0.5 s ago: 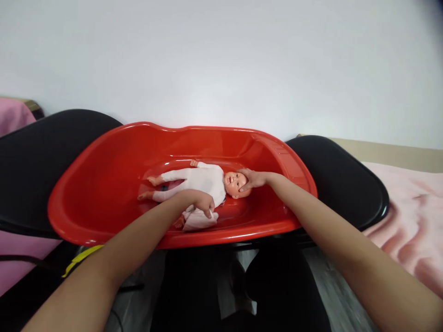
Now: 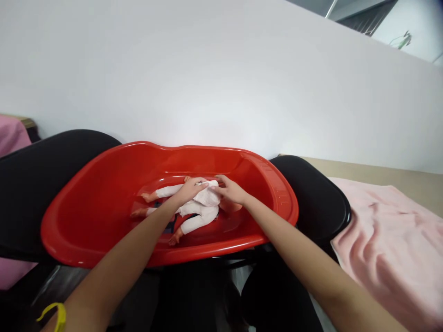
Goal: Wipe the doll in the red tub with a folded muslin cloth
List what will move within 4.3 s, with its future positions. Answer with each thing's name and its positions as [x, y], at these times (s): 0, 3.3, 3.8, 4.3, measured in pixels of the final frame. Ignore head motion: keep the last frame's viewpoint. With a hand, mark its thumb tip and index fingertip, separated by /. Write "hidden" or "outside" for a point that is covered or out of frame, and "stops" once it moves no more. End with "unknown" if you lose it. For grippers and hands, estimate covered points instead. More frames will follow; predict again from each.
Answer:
white patterned muslin cloth: [207, 193] [209, 187] [197, 184] [211, 191]
right hand: [214, 190]/[214, 179] [215, 183]/[217, 183] [224, 171]/[223, 180] [216, 178]/[216, 185]

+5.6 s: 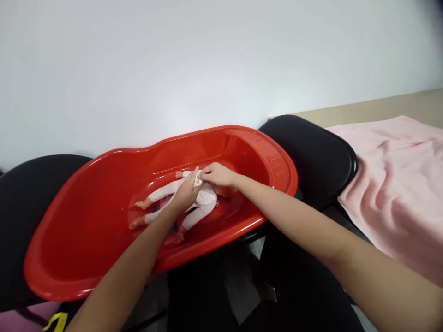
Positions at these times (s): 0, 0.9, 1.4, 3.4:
white patterned muslin cloth: [201, 187] [198, 174] [200, 171] [194, 183]
right hand: [198, 177]/[207, 184] [205, 164]/[211, 172] [212, 151]/[216, 162] [199, 185]/[197, 177]

